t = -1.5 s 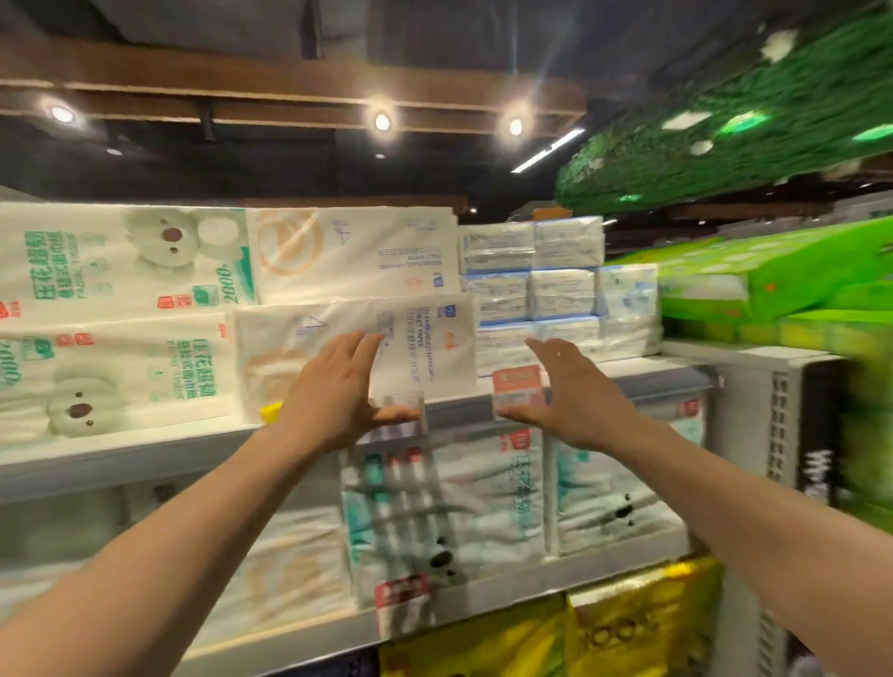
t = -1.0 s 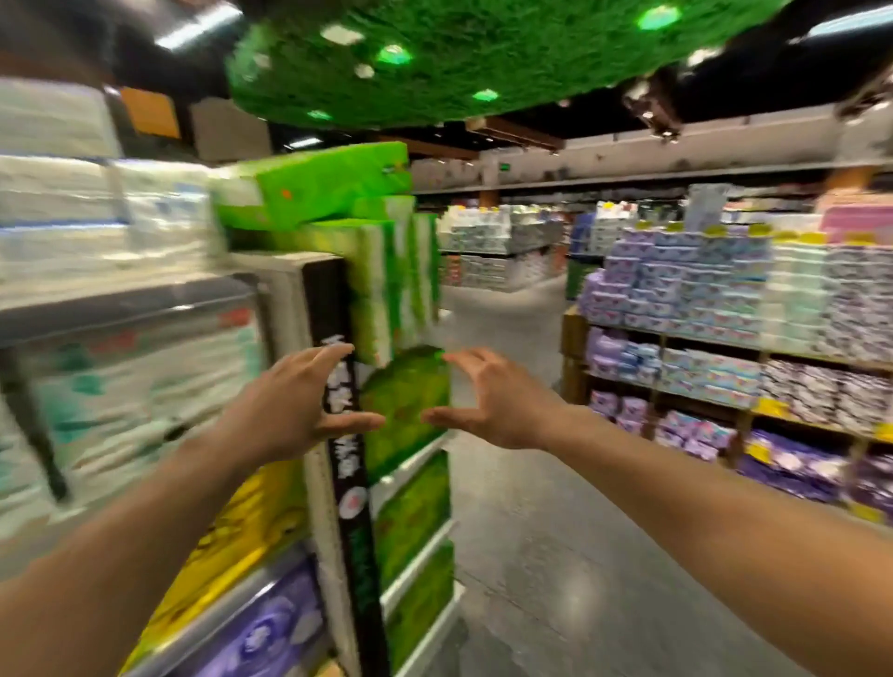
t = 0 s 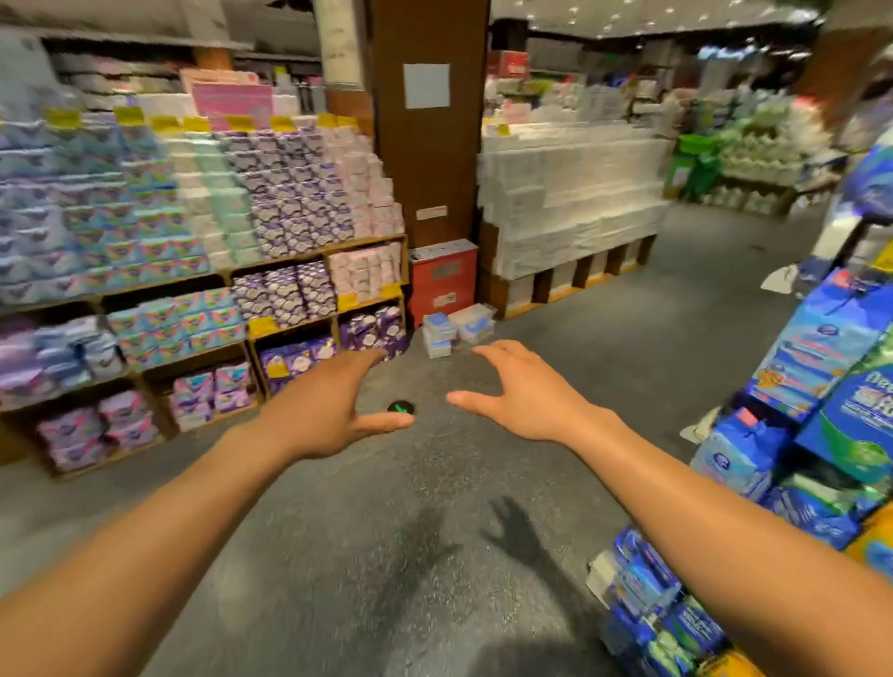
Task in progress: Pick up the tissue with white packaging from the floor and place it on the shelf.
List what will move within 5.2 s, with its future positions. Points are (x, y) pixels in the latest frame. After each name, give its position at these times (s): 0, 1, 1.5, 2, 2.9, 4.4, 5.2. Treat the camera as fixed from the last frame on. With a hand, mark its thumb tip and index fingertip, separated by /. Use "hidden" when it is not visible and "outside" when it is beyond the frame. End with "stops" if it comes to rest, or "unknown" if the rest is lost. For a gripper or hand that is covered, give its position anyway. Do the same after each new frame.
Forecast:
large white tissue pack: (470, 315) (470, 315) (470, 315) (470, 315) (468, 314) (460, 249) (447, 198)
left hand: (415, 419)/(386, 346) (493, 210)/(483, 208) (504, 196)/(493, 195) (478, 209)/(465, 208) (462, 301)/(449, 303) (451, 237)/(449, 239) (459, 184)/(452, 189)
right hand: (446, 395)/(474, 345) (508, 215)/(518, 209) (516, 200)/(523, 201) (488, 209)/(492, 206) (474, 293)/(480, 295) (470, 227)/(471, 228) (463, 168)/(455, 173)

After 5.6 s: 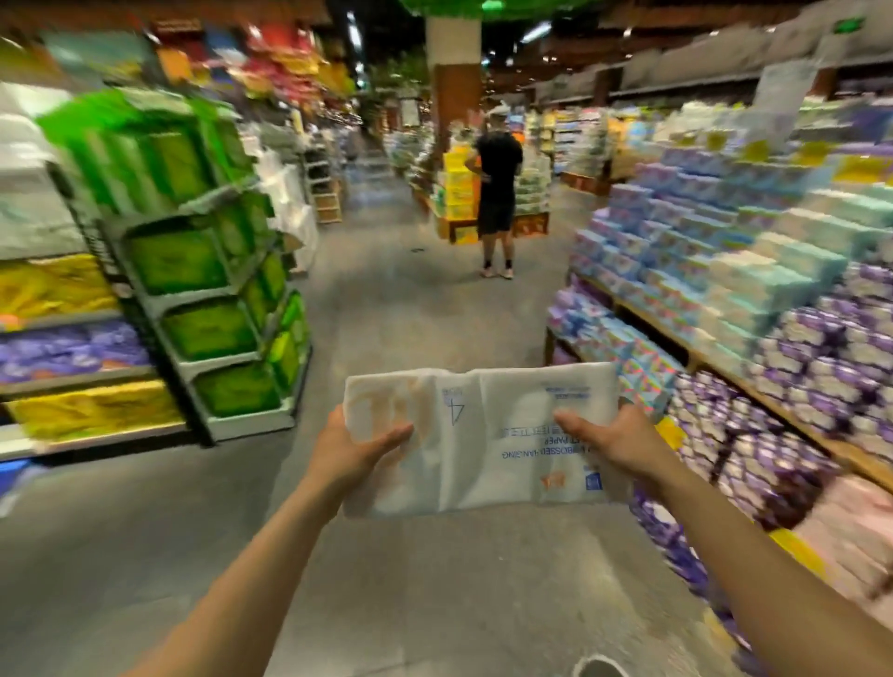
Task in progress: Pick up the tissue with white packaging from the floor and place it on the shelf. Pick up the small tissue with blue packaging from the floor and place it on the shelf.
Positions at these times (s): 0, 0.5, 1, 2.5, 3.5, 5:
large white tissue pack: (481, 438) (219, 319) (28, 258) outside outside outside
left hand: (415, 429)/(388, 411) (163, 332)/(139, 330) outside outside outside outside
right hand: (558, 420)/(562, 420) (273, 297)/(273, 296) (75, 245)/(74, 238) outside outside outside

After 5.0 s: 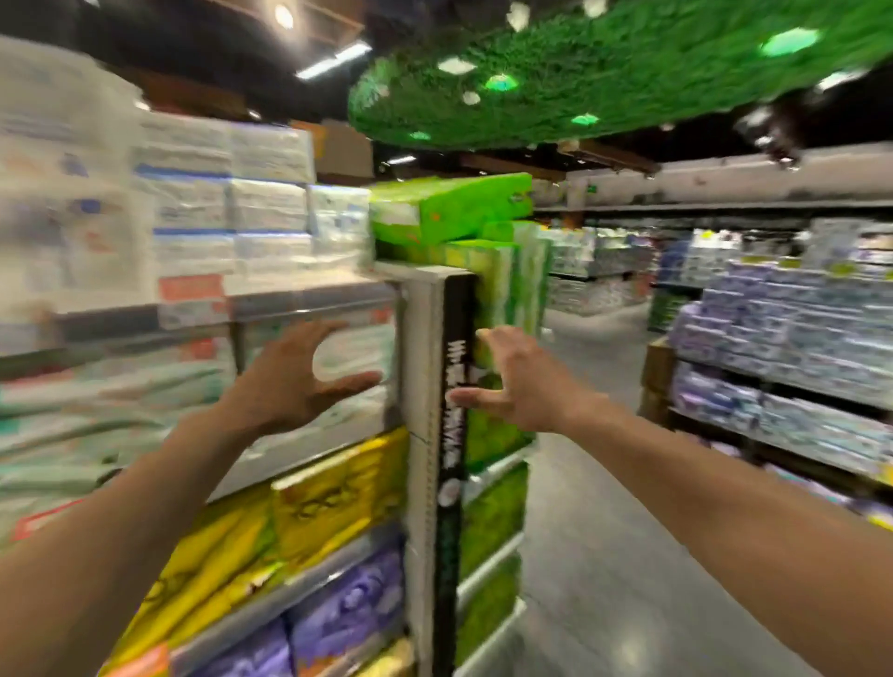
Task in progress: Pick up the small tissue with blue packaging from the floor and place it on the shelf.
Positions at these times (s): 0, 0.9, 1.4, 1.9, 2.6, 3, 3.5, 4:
left hand: (383, 377)/(350, 326) outside outside outside outside outside outside outside
right hand: (446, 394)/(480, 334) outside outside outside outside outside outside outside

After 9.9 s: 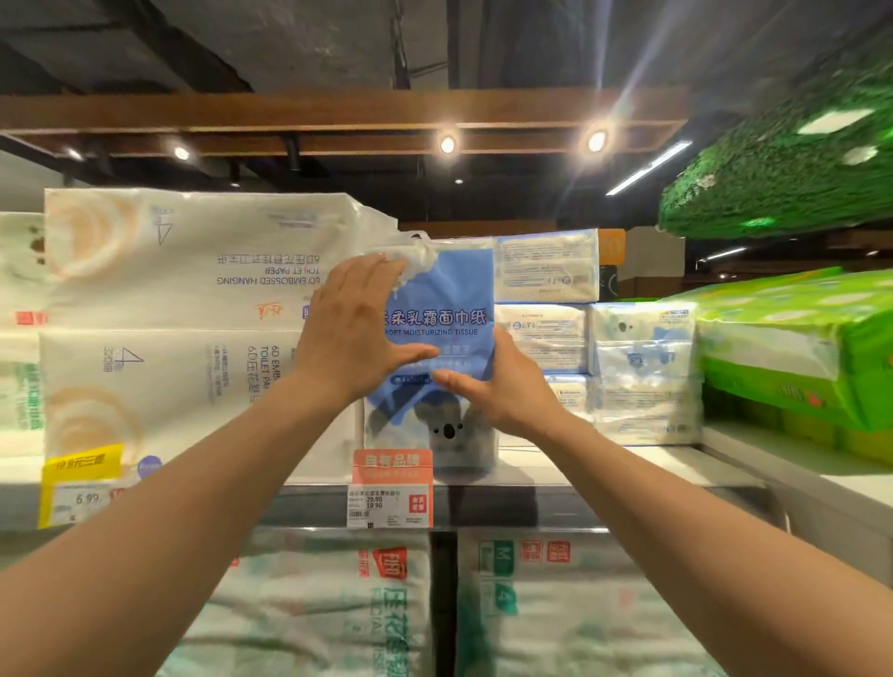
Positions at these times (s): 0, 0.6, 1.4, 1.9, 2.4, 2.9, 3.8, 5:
left hand: (434, 354)/(396, 268) (892, 607)/(754, 473) unknown
right hand: (435, 373)/(465, 340) (887, 658)/(889, 531) unknown

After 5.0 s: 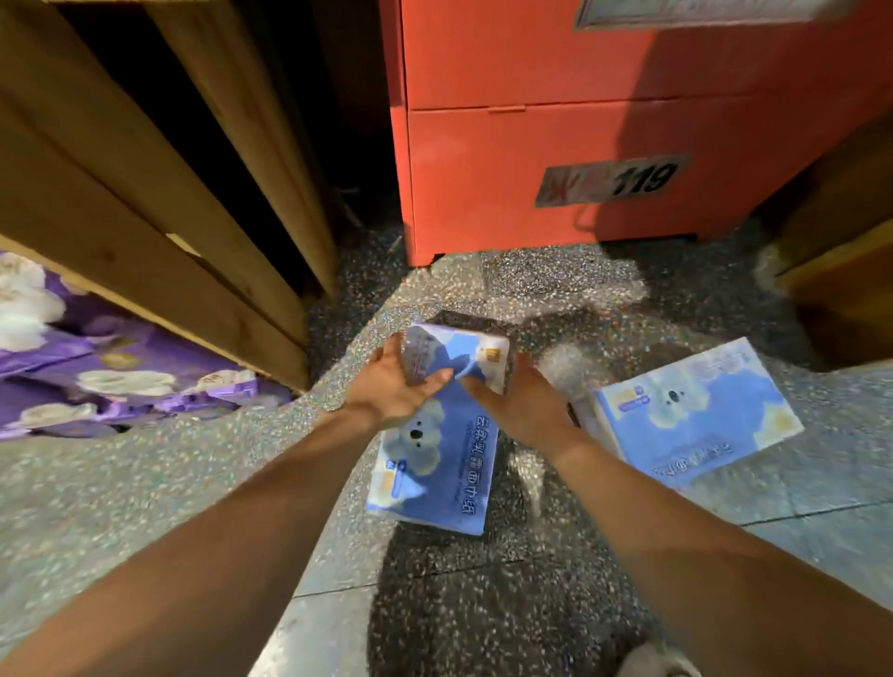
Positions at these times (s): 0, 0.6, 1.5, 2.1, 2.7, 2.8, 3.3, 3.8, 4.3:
blue koala tissue pack with sideways print: (441, 430) (452, 412) hidden hidden hidden hidden hidden hidden hidden
left hand: (449, 373)/(397, 334) (449, 352)/(414, 343) unknown

